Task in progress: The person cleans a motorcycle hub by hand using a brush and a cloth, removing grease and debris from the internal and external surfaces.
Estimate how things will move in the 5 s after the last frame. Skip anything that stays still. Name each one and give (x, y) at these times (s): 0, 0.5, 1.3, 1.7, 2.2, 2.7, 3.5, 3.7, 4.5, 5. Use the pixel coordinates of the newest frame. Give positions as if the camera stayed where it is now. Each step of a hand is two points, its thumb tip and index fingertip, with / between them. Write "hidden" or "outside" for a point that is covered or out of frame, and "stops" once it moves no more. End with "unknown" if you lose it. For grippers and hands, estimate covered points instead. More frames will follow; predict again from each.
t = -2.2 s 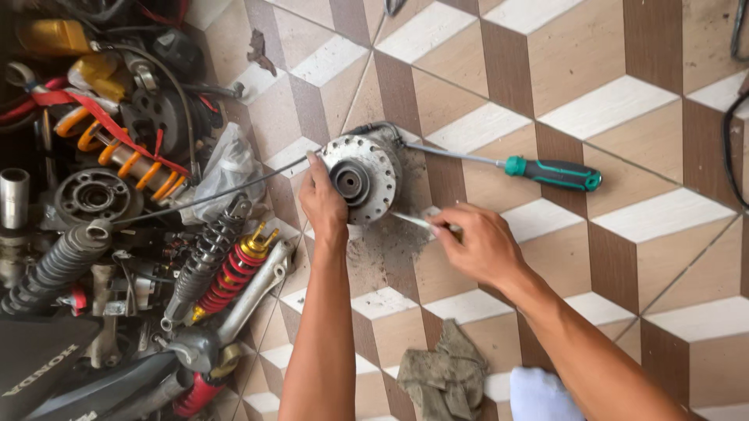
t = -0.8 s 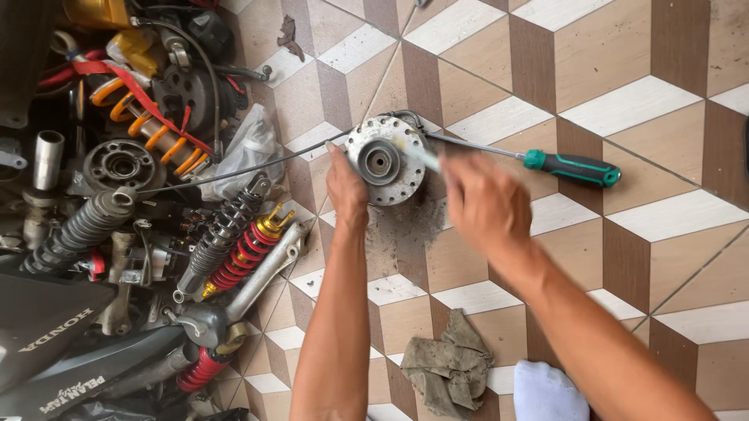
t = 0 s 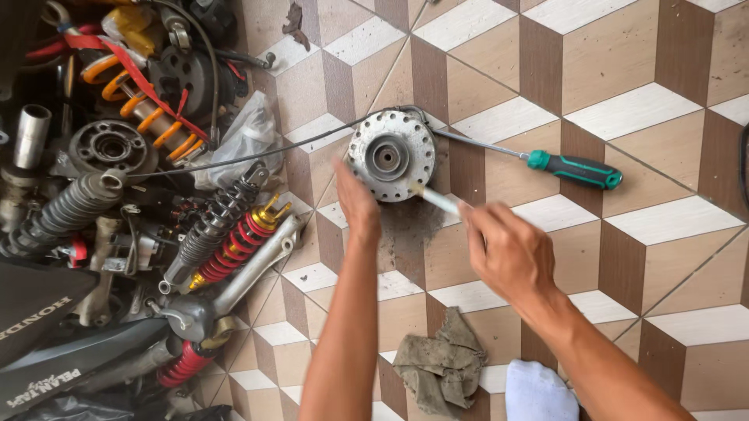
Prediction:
silver motorcycle wheel hub: (392, 157) (394, 161) (415, 183) (423, 176) (444, 154) (446, 158) (420, 193) (397, 205) (398, 225) (401, 220)
white toothbrush: (445, 203) (456, 195) (459, 181) (450, 227) (458, 221) (436, 239) (520, 271) (512, 276) (412, 250) (418, 243)
left hand: (339, 158)/(347, 156) (361, 194)/(388, 190) (391, 127)/(393, 135) (401, 129)/(401, 142) (398, 124)/(402, 140) (410, 119)/(411, 144) (417, 143)/(413, 144) (357, 167)/(374, 170) (345, 198)/(381, 205) (349, 209)/(371, 192)
right hand: (472, 205)/(467, 195) (472, 206)/(470, 199) (483, 198)/(466, 176) (457, 259)/(450, 233) (471, 260)/(469, 231) (467, 255)/(465, 225) (521, 303)/(528, 275) (515, 308)/(520, 283) (448, 283)/(432, 259) (445, 283)/(435, 261)

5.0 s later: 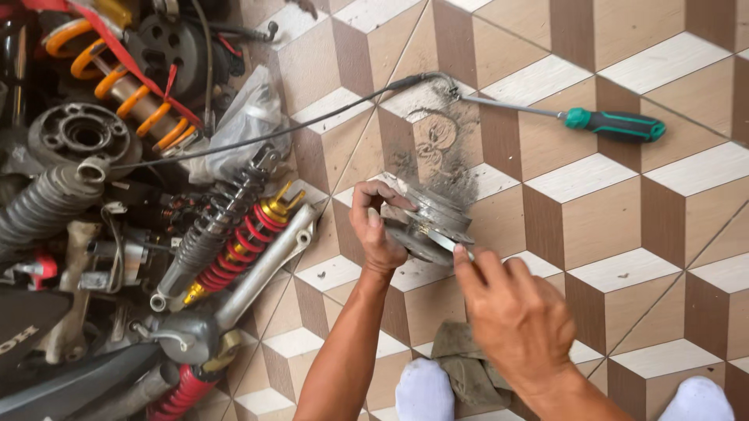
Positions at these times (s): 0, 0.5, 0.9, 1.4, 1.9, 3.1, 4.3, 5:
silver motorcycle wheel hub: (426, 220) (435, 224) (432, 224) (409, 220) (394, 219) (388, 225) (388, 212) (353, 207)
white toothbrush: (447, 243) (469, 260) (443, 244) (450, 242) (445, 256) (431, 257) (460, 251) (412, 236)
left hand: (371, 211)/(387, 192) (385, 204)/(398, 188) (379, 199)/(392, 182) (327, 191)/(350, 184) (309, 191)/(335, 186) (313, 193)/(336, 192) (357, 194)/(362, 179) (284, 187)/(316, 191)
right hand: (482, 283)/(469, 261) (505, 285)/(484, 262) (489, 270)/(471, 250) (485, 268)/(473, 252) (478, 271)/(463, 254) (472, 276)/(453, 260) (482, 274)/(475, 258) (455, 256)/(441, 245)

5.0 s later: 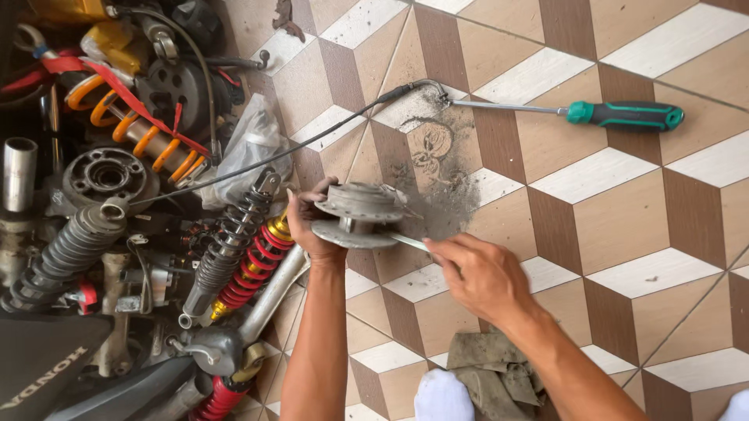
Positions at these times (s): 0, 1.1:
silver motorcycle wheel hub: (358, 216) (365, 266)
white toothbrush: (414, 243) (512, 179)
left hand: (290, 201)/(320, 202) (327, 212)/(346, 224)
right hand: (458, 263)/(445, 252) (537, 210)/(525, 193)

